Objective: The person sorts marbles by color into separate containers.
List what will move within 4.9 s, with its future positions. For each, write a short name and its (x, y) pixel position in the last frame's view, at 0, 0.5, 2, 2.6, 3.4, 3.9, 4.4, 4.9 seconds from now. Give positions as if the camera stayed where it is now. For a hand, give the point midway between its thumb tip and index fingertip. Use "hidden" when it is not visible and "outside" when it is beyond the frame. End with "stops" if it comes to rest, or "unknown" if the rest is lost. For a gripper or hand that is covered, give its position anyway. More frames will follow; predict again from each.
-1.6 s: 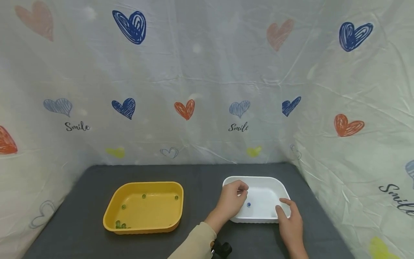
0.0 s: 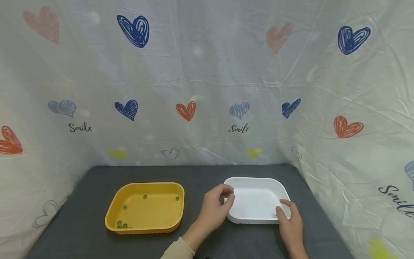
left hand: (233, 195) (216, 211) (210, 233) (210, 232) (225, 213) (238, 199) (243, 195) (242, 197)

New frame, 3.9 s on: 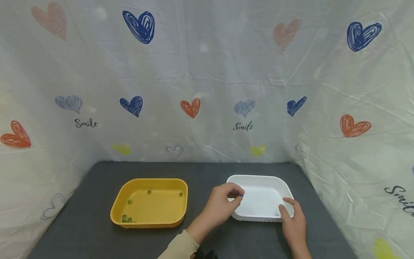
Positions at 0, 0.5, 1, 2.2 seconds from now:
blue glass marble: (242, 196) (247, 192) (246, 194) (271, 215)

